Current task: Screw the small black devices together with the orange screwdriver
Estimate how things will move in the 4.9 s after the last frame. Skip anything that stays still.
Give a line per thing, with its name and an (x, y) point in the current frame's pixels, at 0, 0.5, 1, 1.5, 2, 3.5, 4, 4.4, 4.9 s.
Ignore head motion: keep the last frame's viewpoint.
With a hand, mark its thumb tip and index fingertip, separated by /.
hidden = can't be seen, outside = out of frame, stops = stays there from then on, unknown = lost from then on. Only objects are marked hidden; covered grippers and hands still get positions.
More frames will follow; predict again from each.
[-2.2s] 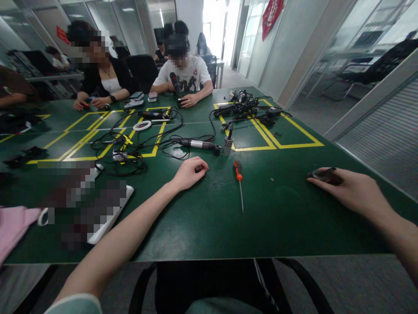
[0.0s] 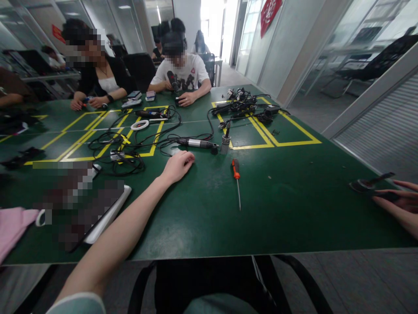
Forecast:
small black bracket device: (367, 184) (367, 184) (369, 182) (369, 181) (368, 180) hidden (349, 174) (346, 173) (258, 160)

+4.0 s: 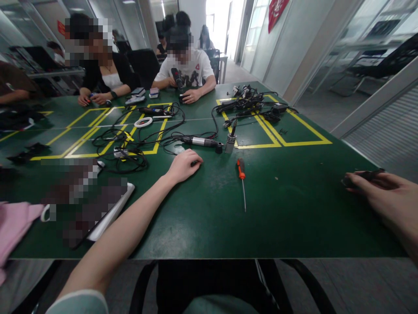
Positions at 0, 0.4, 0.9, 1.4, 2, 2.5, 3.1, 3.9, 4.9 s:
small black bracket device: (361, 177) (358, 176) (264, 160) (221, 169) (220, 171) stops
orange and black screwdriver: (242, 174) (242, 174) (242, 174) (242, 174) (242, 174) (242, 174) (242, 174) (247, 168) (241, 140)
left hand: (199, 162)/(202, 165) (199, 162)/(202, 165) (201, 162)/(204, 163) (215, 174)/(216, 177) (217, 175)/(218, 177) (220, 176)/(218, 178) (224, 176)/(226, 160) (227, 179)/(224, 170) (227, 180)/(225, 170)
right hand: (344, 181)/(358, 177) (342, 179)/(348, 174) (257, 165)/(254, 160) (213, 177)/(211, 174) (215, 179)/(214, 178) (214, 179)/(212, 176) (223, 179)/(217, 175) (240, 154)/(235, 151) (233, 134)/(226, 120)

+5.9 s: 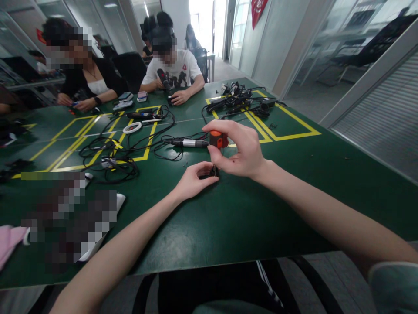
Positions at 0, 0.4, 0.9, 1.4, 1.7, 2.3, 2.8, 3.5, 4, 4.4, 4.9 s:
orange and black screwdriver: (217, 145) (218, 143) (216, 142) (218, 143) (213, 149) (218, 141) (218, 147) (211, 145) (210, 145) (209, 142) (212, 146)
left hand: (220, 180)/(218, 171) (220, 180)/(219, 170) (220, 180)/(219, 170) (219, 180)/(218, 171) (220, 180)/(217, 170) (220, 180)/(219, 171) (220, 180)/(217, 170) (217, 182)/(213, 172) (210, 186)/(211, 173) (204, 179)/(211, 172) (210, 182)/(212, 172)
right hand: (209, 147)/(199, 135) (211, 144)/(202, 133) (211, 145)/(201, 137) (209, 142)/(196, 133) (203, 152)/(193, 143) (204, 139)/(202, 134) (203, 142)/(201, 140) (203, 143)/(190, 135) (201, 146)/(184, 133) (201, 144)/(186, 131) (206, 139)/(191, 131)

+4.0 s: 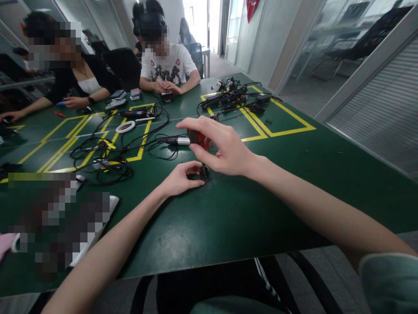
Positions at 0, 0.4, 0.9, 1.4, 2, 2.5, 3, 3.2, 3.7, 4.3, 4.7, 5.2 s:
small black bracket device: (203, 173) (204, 172) (201, 173) (199, 178) (200, 176) (202, 176) (198, 174) (196, 172) stops
orange and black screwdriver: (201, 144) (200, 140) (202, 144) (200, 147) (195, 151) (195, 153) (197, 148) (197, 145) (193, 142) stops
left hand: (206, 184)/(207, 172) (200, 178)/(207, 171) (206, 181)/(208, 171) (211, 184)/(211, 173) (212, 182)/(213, 178) (212, 181)/(212, 176) (210, 180)/(211, 174) (207, 177)/(209, 170) (205, 176)/(204, 167) (185, 162)/(185, 160) (179, 159)/(175, 164) (183, 162)/(177, 166)
right hand: (194, 145)/(176, 131) (194, 142)/(178, 129) (199, 137)/(182, 129) (193, 148)/(184, 143) (191, 153)/(181, 147) (196, 146)/(176, 140) (194, 143)/(179, 136) (190, 142)/(177, 133) (192, 140)/(172, 125) (187, 144)/(172, 132) stops

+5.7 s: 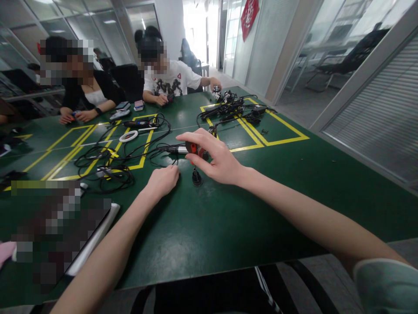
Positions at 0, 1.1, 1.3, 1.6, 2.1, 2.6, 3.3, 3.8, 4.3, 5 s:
left hand: (178, 172)/(175, 174) (189, 172)/(193, 173) (191, 173)/(194, 173) (195, 173)/(196, 170) (196, 176)/(201, 173) (206, 185)/(203, 172) (206, 185)/(204, 172) (206, 186)/(204, 172) (206, 186)/(203, 173) (205, 183)/(201, 180)

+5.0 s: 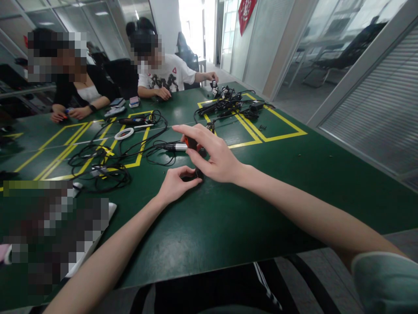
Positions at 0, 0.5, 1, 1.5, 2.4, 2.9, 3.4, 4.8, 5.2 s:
left hand: (203, 180)/(199, 177) (202, 181)/(197, 177) (201, 184)/(196, 177) (197, 184)/(197, 176) (196, 169)/(199, 175) (196, 169)/(201, 174) (196, 170)/(201, 174) stops

